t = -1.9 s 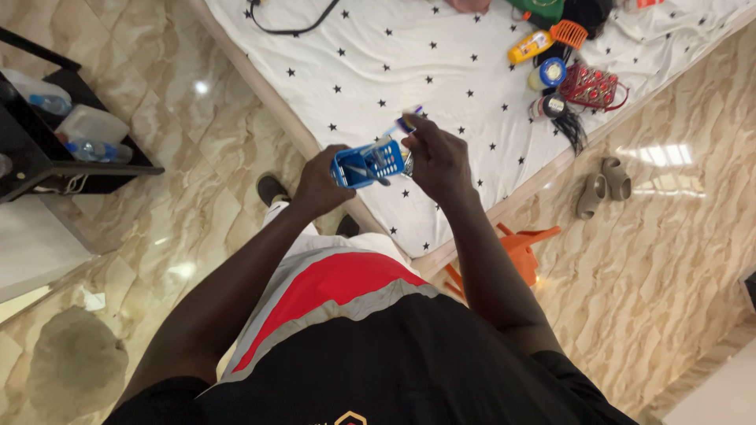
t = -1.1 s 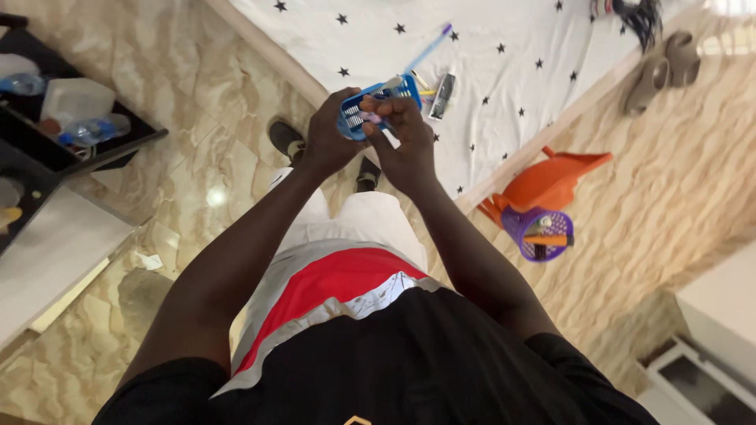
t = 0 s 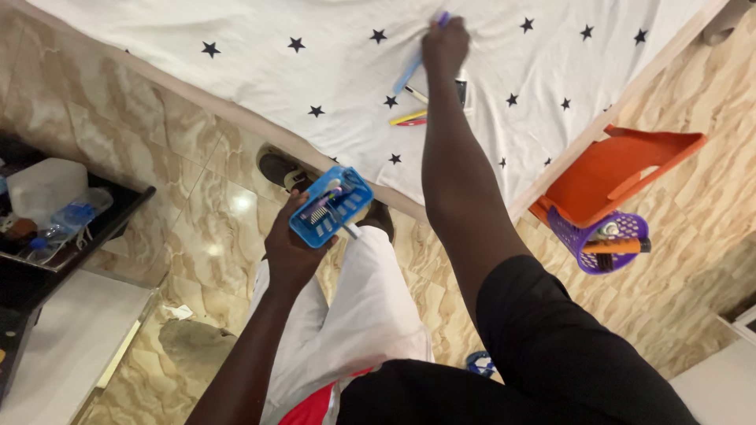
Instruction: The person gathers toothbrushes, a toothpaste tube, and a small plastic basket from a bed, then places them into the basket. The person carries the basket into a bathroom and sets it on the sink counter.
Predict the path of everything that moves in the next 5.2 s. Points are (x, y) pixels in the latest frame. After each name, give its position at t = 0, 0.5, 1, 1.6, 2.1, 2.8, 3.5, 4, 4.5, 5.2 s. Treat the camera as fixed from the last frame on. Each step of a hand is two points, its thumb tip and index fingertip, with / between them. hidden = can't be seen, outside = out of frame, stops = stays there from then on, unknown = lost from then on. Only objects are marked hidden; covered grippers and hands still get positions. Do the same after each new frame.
small blue plastic basket: (331, 207) (375, 229) (406, 304) (447, 341) (454, 355) (435, 363) (446, 360) (453, 355) (466, 350) (451, 354)
light blue toothbrush with purple head: (419, 57) (478, 212) (555, 364) outside outside outside outside outside outside outside
pink and white toothbrush: (327, 197) (365, 222) (397, 303) (434, 344) (442, 357) (424, 365) (436, 360) (443, 355) (455, 350) (439, 355)
left hand: (337, 238)/(304, 194) (377, 269)/(345, 216) (413, 340)/(375, 302) (453, 370)/(410, 340) (459, 381)/(420, 352) (442, 389)/(401, 363) (451, 386)/(414, 360) (455, 381)/(419, 354) (464, 380)/(433, 345) (453, 382)/(420, 348)
right hand: (433, 9)/(449, 11) (488, 145)/(475, 161) (571, 293)/(550, 300) outside/(601, 422) outside (707, 419)/(641, 420) outside (703, 397)/(674, 417) (685, 419)/(653, 420) outside

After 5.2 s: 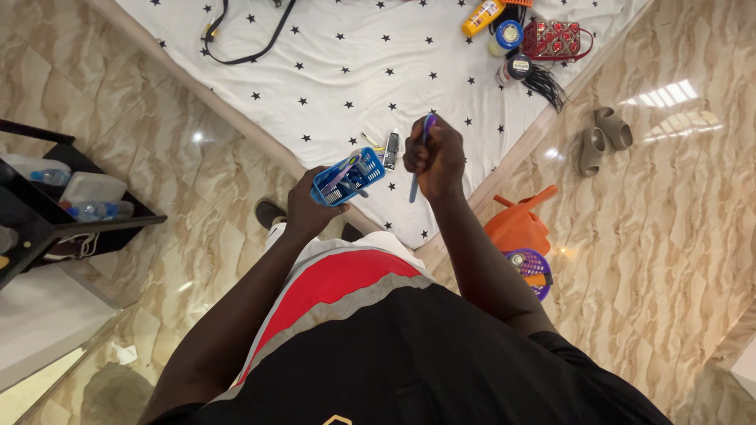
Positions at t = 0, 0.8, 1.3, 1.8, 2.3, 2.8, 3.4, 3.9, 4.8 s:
small blue plastic basket: (347, 177) (346, 178) (342, 172) (348, 170) (350, 172) (350, 178) (348, 180) (343, 178) (334, 170)
light blue toothbrush with purple head: (421, 158) (403, 145) (396, 131) (400, 134) (424, 135) (412, 154) (402, 161) (434, 145) (443, 150)
pink and white toothbrush: (340, 176) (338, 177) (335, 169) (339, 172) (342, 169) (344, 175) (342, 177) (338, 174) (329, 165)
left hand: (349, 206)/(330, 170) (349, 207)/(330, 171) (341, 201)/(320, 168) (347, 201)/(327, 167) (349, 200)/(329, 165) (350, 205)/(331, 169) (349, 206)/(329, 172) (345, 206)/(323, 174) (337, 195)/(310, 164)
right hand: (436, 128)/(419, 137) (402, 155)/(391, 140) (420, 118)/(421, 111) (416, 118)/(417, 108) (428, 110)/(419, 96) (426, 124)/(406, 128) (410, 130)/(392, 139) (446, 117)/(428, 118) (455, 119)/(433, 127)

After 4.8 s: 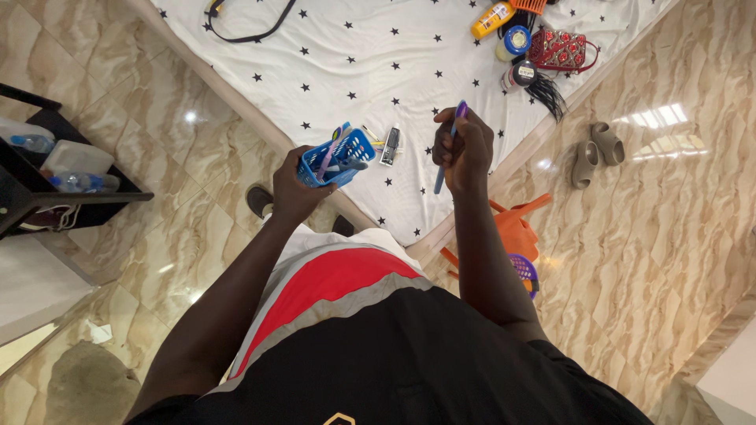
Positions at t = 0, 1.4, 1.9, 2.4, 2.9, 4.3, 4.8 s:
small blue plastic basket: (335, 158) (330, 157) (327, 160) (329, 160) (330, 161) (354, 170) (361, 180)
light blue toothbrush with purple head: (450, 146) (421, 150) (413, 148) (388, 112) (398, 119) (407, 165) (380, 137)
pink and white toothbrush: (331, 152) (326, 151) (322, 154) (320, 160) (321, 160) (346, 165) (355, 188)
left hand: (336, 184)/(312, 150) (330, 184)/(308, 149) (327, 187)/(304, 151) (329, 189)/(308, 153) (327, 190)/(305, 155) (352, 197)/(332, 159) (350, 206)/(338, 167)
right hand: (465, 116)/(442, 122) (439, 113)/(407, 124) (424, 118)/(396, 123) (387, 129)/(373, 106) (402, 119)/(407, 110) (436, 137)/(433, 123) (380, 136)/(386, 128)

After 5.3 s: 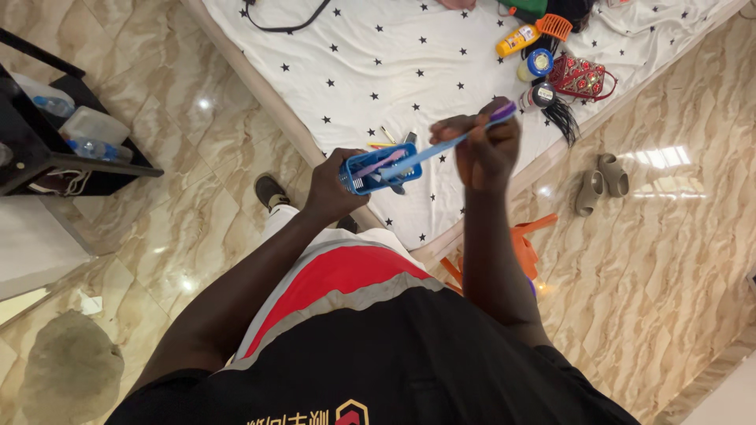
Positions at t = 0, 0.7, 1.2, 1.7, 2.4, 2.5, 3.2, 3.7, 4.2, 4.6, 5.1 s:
small blue plastic basket: (380, 169) (386, 164) (388, 154) (385, 133) (357, 94) (351, 95) (344, 112) (347, 119) (368, 111) (368, 142) (364, 151)
light blue toothbrush with purple head: (449, 143) (420, 136) (418, 124) (430, 113) (347, 96) (341, 95) (324, 110) (325, 118) (341, 114) (339, 148) (331, 161)
yellow toothbrush with blue bristles: (382, 144) (382, 144) (382, 144) hidden hidden hidden (387, 146) (388, 134) (439, 97) (455, 114) (437, 156)
pink and white toothbrush: (379, 164) (384, 175) (388, 162) (384, 143) (357, 103) (350, 102) (342, 117) (345, 123) (367, 117) (374, 148) (365, 158)
left hand: (370, 191)/(361, 155) (379, 187)/(365, 151) (380, 178)/(367, 140) (377, 159)/(366, 120) (353, 124)/(336, 84) (348, 122)/(331, 84) (336, 132)/(328, 98) (340, 138)/(334, 104) (361, 137)/(347, 99) (366, 169)/(345, 132) (362, 181)/(337, 146)
right hand: (462, 127)/(469, 122) (426, 121)/(433, 117) (428, 113)/(440, 111) (436, 112)/(447, 111) (367, 107)/(377, 91) (394, 105)/(400, 99) (391, 153)/(393, 158) (388, 141)/(387, 142) (436, 103)/(428, 98) (467, 96)/(437, 115) (437, 128)/(420, 155)

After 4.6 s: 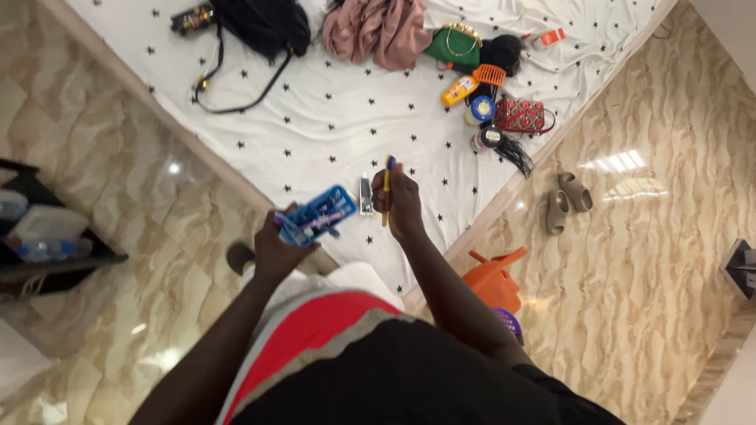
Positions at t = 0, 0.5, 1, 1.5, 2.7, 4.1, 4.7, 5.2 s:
small blue plastic basket: (317, 216) (309, 231) (266, 281) (214, 325) (187, 400) (191, 362) (190, 380) (184, 388)
light blue toothbrush with purple head: (288, 227) (277, 247) (238, 306) (184, 354) outside (157, 379) (148, 404) (144, 409)
yellow toothbrush with blue bristles: (387, 190) (375, 226) (330, 255) (272, 292) (234, 364) (223, 321) (206, 351) outside
pink and white toothbrush: (323, 221) (311, 238) (269, 288) (219, 332) (189, 409) (198, 366) (193, 396) (193, 399)
left hand: (318, 243)/(292, 211) (312, 260)/(281, 231) (278, 307)/(235, 288) (232, 349)/(184, 336) outside/(152, 404) (195, 390)/(159, 365) (201, 411)/(150, 383) (193, 418)/(147, 390)
right hand: (401, 166)/(377, 185) (376, 202)/(364, 227) (321, 241)/(321, 266) (260, 281)/(262, 304) (228, 379)/(222, 386) (229, 318)/(234, 309) (203, 354)/(210, 348) outside

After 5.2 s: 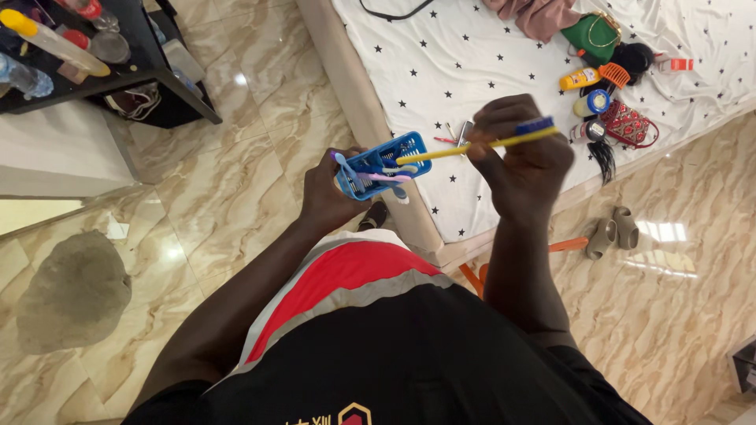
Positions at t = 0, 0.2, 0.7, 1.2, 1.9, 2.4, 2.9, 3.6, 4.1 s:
small blue plastic basket: (383, 166) (384, 168) (387, 172) (393, 172) (387, 169) (376, 169) (381, 164) (405, 137) (435, 118)
light blue toothbrush with purple head: (347, 170) (349, 171) (352, 177) (362, 169) (353, 168) (346, 169) (352, 165) (375, 137) (408, 120)
yellow toothbrush with blue bristles: (476, 146) (486, 167) (478, 163) (459, 140) (482, 143) (435, 183) (440, 183) (465, 155) (497, 132)
pink and white toothbrush: (385, 178) (387, 179) (391, 184) (393, 180) (388, 180) (379, 179) (384, 175) (407, 148) (437, 129)
left hand: (377, 195)/(357, 155) (379, 197)/(359, 156) (380, 201)/(363, 162) (384, 198)/(368, 160) (378, 194)/(363, 158) (369, 194)/(351, 161) (375, 192)/(355, 160) (398, 161)/(381, 130) (429, 144)/(414, 110)
right hand: (463, 147)/(475, 138) (491, 174)/(492, 160) (486, 151)/(487, 150) (458, 141)/(468, 141) (496, 118)/(493, 92) (448, 151)/(429, 168) (448, 154)/(428, 171) (472, 124)/(440, 135) (503, 100)/(470, 110)

